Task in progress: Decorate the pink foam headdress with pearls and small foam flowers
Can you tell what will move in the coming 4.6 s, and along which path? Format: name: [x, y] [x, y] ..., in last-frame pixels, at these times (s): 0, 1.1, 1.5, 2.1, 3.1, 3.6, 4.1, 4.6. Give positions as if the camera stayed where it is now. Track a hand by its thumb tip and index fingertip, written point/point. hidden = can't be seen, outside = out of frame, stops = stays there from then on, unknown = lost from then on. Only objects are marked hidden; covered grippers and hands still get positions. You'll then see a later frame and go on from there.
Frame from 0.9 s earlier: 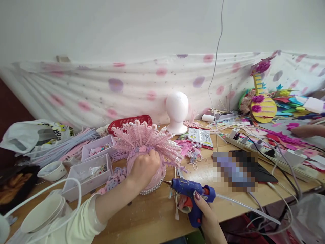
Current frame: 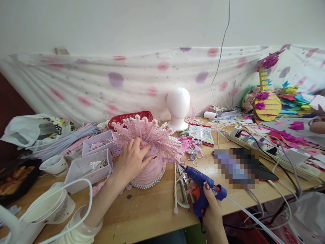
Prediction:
blue hot glue gun: [203, 186] [200, 186] [200, 186] [197, 184] [198, 184] [197, 184] [197, 185] [195, 187]
left hand: [150, 154]/[150, 146] [146, 147]/[149, 144] [124, 152]/[131, 150] [100, 183]/[107, 183] [106, 184]/[112, 177] [105, 186]/[108, 184] [110, 185]/[114, 187] [96, 192]/[100, 193]
right hand: [201, 182]/[193, 188] [197, 183]/[190, 186] [196, 182]/[192, 188] [192, 181]/[191, 185] [193, 183]/[192, 186] [191, 183]/[191, 188] [192, 184]/[191, 189] [188, 184]/[189, 190]

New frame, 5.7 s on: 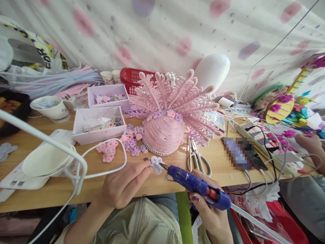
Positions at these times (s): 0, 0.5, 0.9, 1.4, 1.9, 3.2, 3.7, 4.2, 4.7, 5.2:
blue hot glue gun: [198, 187] [203, 185] [234, 175] [233, 163] [230, 163] [227, 157] stops
pale blue foam flower: [157, 164] [158, 165] [163, 139] [178, 125] [190, 117] [186, 155] [186, 150] [187, 127] [183, 122] hidden
left hand: [138, 179]/[154, 168] [137, 177]/[153, 169] [163, 144]/[157, 144] [180, 132]/[169, 135] [193, 126]/[174, 125] [185, 148]/[194, 140] [186, 138]/[189, 139] [174, 120]/[177, 117] [170, 123]/[180, 116] [170, 123]/[179, 113]
right hand: [188, 192]/[187, 195] [195, 191]/[191, 190] [237, 174]/[217, 173] [239, 161]/[223, 159] [237, 160]/[220, 160] [192, 151]/[189, 149] [188, 150]/[186, 152] [189, 134]/[184, 133] [185, 126]/[182, 125] [190, 129]/[186, 131]

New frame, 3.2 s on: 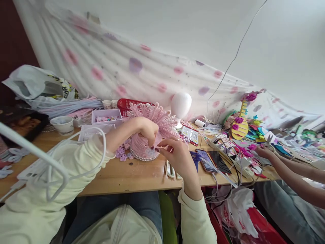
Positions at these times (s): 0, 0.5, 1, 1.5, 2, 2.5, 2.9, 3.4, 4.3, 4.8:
pale blue foam flower: [154, 148] [156, 146] [161, 135] [160, 133] hidden hidden hidden hidden [130, 150] [147, 154]
left hand: [154, 143]/[156, 136] [156, 138]/[155, 137] [150, 129]/[153, 128] [150, 133]/[157, 129] [149, 133]/[156, 127] [147, 134]/[151, 127] [147, 134]/[152, 128] [118, 144]/[121, 144] [131, 149]/[127, 151] [143, 154]/[144, 155]
right hand: [158, 146]/[157, 146] [158, 148]/[157, 150] [162, 139]/[159, 140] [161, 136]/[160, 136] [164, 138]/[162, 140] [163, 142]/[159, 132] [163, 141]/[158, 132] [168, 149]/[162, 145] [136, 155]/[134, 149] [150, 155]/[148, 156]

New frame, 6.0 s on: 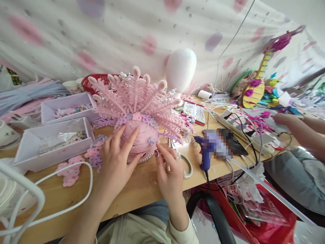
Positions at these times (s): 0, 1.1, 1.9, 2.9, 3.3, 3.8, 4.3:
blue hot glue gun: [206, 149] [206, 149] [206, 149] [205, 158] [205, 163] [195, 164] [190, 164]
left hand: [138, 149]/[138, 130] [134, 151]/[137, 131] [106, 153]/[112, 154] [86, 154]/[88, 157] [78, 168]/[80, 167] [98, 156]/[100, 151] [102, 157]/[105, 157]
right hand: [161, 155]/[154, 143] [154, 157]/[151, 139] [198, 164]/[208, 178] unknown

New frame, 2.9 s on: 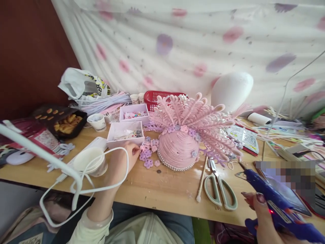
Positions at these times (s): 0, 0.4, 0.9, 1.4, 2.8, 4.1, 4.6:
blue hot glue gun: [262, 195] [261, 200] [244, 196] [237, 193] [232, 200] [243, 201] [237, 197]
purple foam flower: hidden hidden hidden hidden hidden [128, 157] [168, 162]
left hand: [139, 149]/[138, 152] [133, 157]/[133, 157] [146, 153]/[147, 150] [147, 155]/[150, 156] [152, 157]/[152, 155] [141, 157]/[134, 160] [170, 162]/[163, 155]

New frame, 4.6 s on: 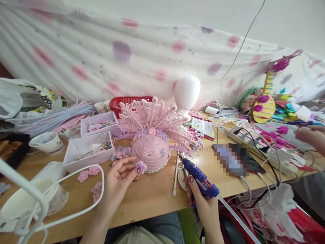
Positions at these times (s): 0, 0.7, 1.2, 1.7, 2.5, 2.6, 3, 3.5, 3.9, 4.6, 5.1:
blue hot glue gun: [199, 179] [212, 203] [214, 198] [211, 184] [187, 174] [188, 172] [189, 172] [192, 186] [185, 189] stops
purple foam flower: [141, 167] [163, 167] [155, 161] [155, 164] [161, 178] [161, 181] [161, 177] [147, 170] [146, 169] stops
left hand: [141, 167]/[135, 161] [149, 170]/[163, 175] [150, 166]/[148, 165] [149, 169]/[148, 165] [155, 173]/[156, 175] [157, 174]/[157, 178] [154, 171]/[154, 172] [138, 174]/[144, 175] [136, 175]/[144, 176] [137, 176]/[144, 178] [134, 176]/[143, 178]
right hand: [187, 178]/[188, 189] [207, 206]/[191, 208] [203, 196]/[193, 197] [199, 179]/[189, 182] [167, 174]/[171, 176] [166, 174]/[171, 174] [167, 171]/[174, 173] [180, 183]/[179, 188] [172, 191]/[176, 192] [170, 193]/[173, 197] [171, 192]/[174, 196]

